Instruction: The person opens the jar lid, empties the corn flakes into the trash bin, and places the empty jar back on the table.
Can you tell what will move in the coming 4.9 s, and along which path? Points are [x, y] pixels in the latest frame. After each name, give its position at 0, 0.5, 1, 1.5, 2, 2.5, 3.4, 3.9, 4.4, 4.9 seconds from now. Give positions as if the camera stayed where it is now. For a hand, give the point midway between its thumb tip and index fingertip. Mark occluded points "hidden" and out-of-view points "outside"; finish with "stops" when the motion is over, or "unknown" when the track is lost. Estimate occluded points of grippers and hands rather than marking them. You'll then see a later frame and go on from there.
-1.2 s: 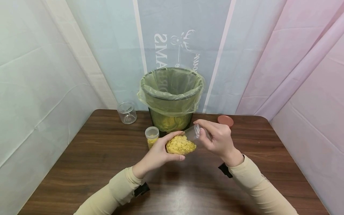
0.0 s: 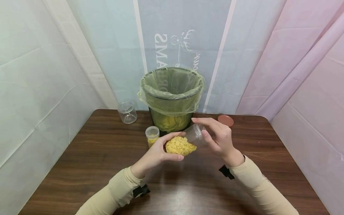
large clear plastic jar: [184, 142] [182, 138] [181, 136] [182, 138] [185, 141] [186, 144] [184, 137] [182, 135] [182, 137] [185, 141]
right hand: [202, 126] [199, 123] [198, 124] [198, 127] [200, 130] [203, 134] [202, 117] [197, 121] [198, 125] [200, 129]

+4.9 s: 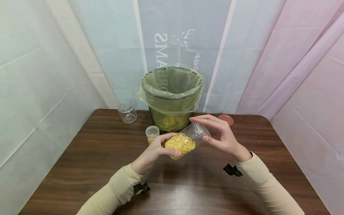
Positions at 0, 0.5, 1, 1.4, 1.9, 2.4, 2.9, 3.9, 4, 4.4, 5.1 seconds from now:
large clear plastic jar: [185, 141] [184, 139] [183, 136] [183, 136] [184, 135] [180, 131] [174, 128] [159, 123] [158, 124] [154, 123] [145, 125]
clear plastic jar lid: [202, 131] [200, 129] [199, 127] [200, 123] [206, 120] [213, 120] [217, 122] [227, 123] [227, 123] [227, 124] [228, 127]
left hand: [184, 145] [183, 143] [183, 142] [184, 143] [183, 143] [181, 139] [175, 136] [162, 132] [161, 132] [156, 132] [148, 133]
right hand: [200, 128] [200, 120] [197, 123] [199, 120] [205, 117] [211, 118] [215, 120] [225, 121] [225, 122] [228, 124] [230, 128]

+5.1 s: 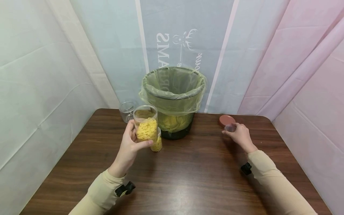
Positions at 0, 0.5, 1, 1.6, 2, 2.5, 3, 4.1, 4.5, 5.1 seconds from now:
large clear plastic jar: [146, 125] [142, 125] [140, 125] [140, 126] [140, 126] [139, 126] [140, 125] [138, 115] [140, 110] [140, 103]
right hand: [232, 128] [232, 131] [233, 131] [232, 132] [232, 133] [232, 133] [232, 133] [237, 120] [232, 111] [224, 101]

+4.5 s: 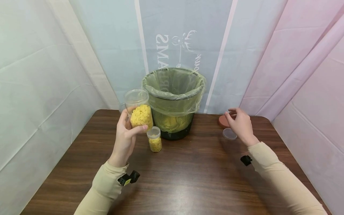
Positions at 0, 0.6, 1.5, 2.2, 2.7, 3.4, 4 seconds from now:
large clear plastic jar: [139, 110] [140, 103] [145, 95] [145, 89] [145, 85] [147, 75] [149, 72]
left hand: [143, 117] [144, 109] [149, 100] [148, 95] [148, 90] [145, 80] [145, 74]
right hand: [231, 111] [223, 101] [210, 88] [204, 83] stops

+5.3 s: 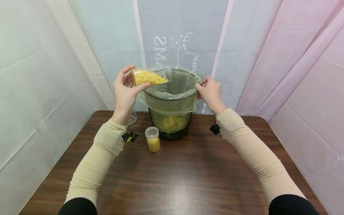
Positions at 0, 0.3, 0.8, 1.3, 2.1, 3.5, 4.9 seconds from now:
left hand: [144, 74] [144, 74] [143, 75] [143, 75] [140, 72] [137, 69] [138, 69]

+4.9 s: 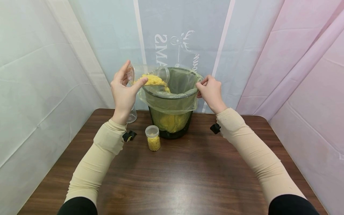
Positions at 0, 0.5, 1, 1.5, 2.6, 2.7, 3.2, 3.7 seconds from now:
large clear plastic jar: [149, 75] [149, 75] [150, 74] [150, 73] [151, 72] [151, 72] [153, 72] [158, 73]
left hand: [139, 68] [140, 68] [142, 67] [143, 66] [147, 65] [147, 65] [154, 65] [153, 60]

